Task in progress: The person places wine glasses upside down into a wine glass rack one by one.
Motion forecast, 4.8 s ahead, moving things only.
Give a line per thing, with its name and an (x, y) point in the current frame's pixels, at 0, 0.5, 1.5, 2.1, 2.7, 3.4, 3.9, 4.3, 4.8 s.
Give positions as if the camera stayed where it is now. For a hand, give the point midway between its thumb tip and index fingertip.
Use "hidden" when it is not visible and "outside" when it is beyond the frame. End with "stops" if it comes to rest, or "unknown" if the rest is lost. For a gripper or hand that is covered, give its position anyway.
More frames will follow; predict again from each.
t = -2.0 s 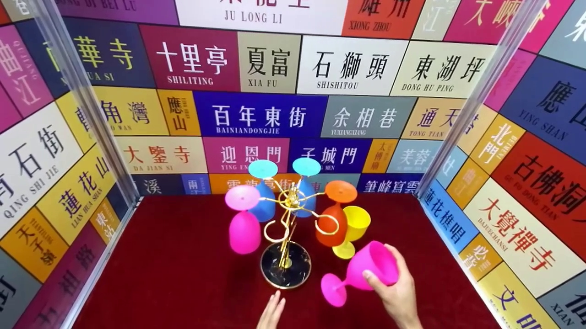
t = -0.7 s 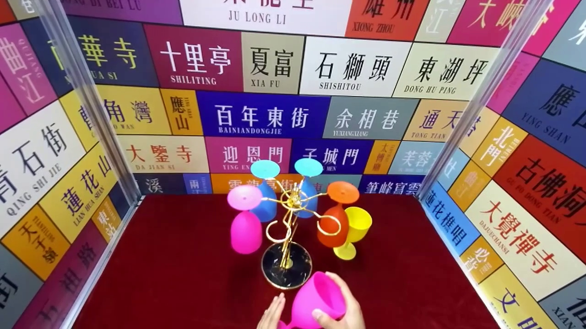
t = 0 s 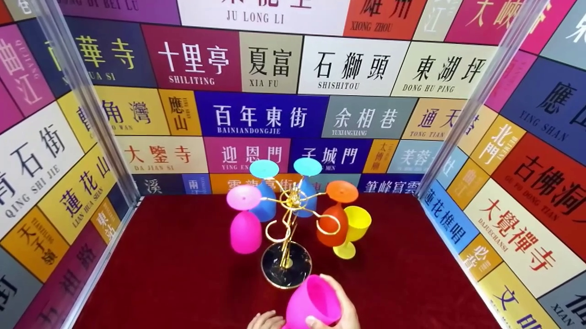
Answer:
pink plastic wine glass: (308, 306) (305, 308) (295, 311) (292, 316) (288, 322) (282, 320) (282, 320) (281, 316) (283, 306)
left hand: (293, 318) (285, 322) (265, 314) (260, 313) (262, 314) (266, 311) (274, 308) (289, 307) (279, 305)
right hand: (321, 290) (320, 293) (322, 292) (317, 289) (291, 307) (288, 312) (287, 312) (287, 306) (288, 304)

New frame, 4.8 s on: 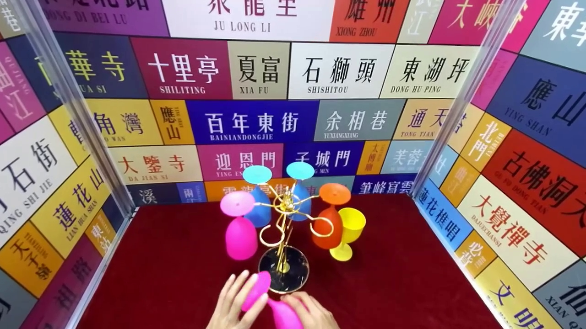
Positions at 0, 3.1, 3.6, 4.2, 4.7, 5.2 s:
pink plastic wine glass: (278, 310) hidden hidden (262, 293) (240, 273) (239, 260)

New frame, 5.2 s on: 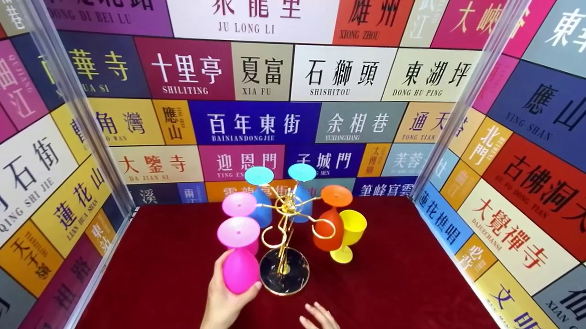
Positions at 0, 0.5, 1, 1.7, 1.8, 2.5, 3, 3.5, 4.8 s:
pink plastic wine glass: (241, 261) (249, 250) (256, 245) (270, 249) (270, 249) (271, 255) (271, 257) (274, 261) (271, 266)
left hand: (253, 262) (260, 253) (266, 247) (278, 251) (279, 251) (280, 257) (281, 259) (284, 263) (281, 265)

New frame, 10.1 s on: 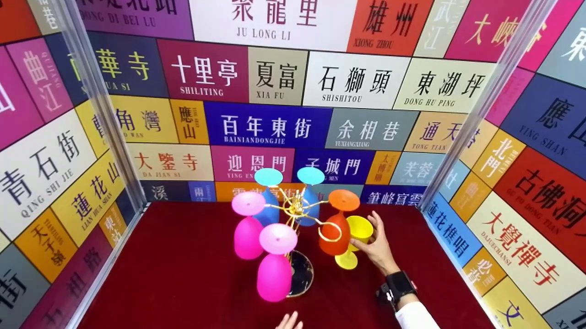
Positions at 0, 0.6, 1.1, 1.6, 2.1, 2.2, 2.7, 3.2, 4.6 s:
yellow plastic wine glass: (357, 237) (357, 236) (356, 236) (366, 243) (372, 249) (373, 253) (373, 270) (369, 280) (349, 301)
right hand: (368, 221) (366, 221) (364, 221) (375, 226) (383, 233) (385, 236) (390, 253) (387, 263) (365, 281)

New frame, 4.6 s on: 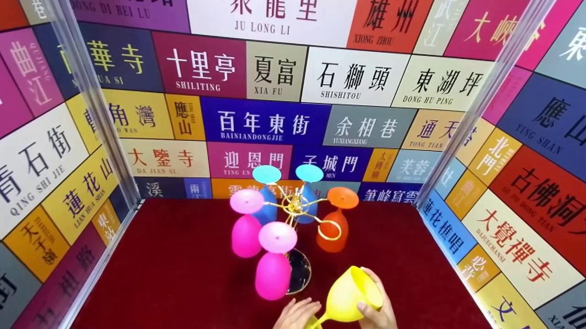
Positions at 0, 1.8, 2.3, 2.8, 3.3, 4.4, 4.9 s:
yellow plastic wine glass: (348, 299) (324, 311) (326, 319) (330, 323) (317, 327) (316, 324) (314, 323)
right hand: (365, 279) (353, 286) (360, 280) (340, 301) (315, 317) (312, 322) (309, 321)

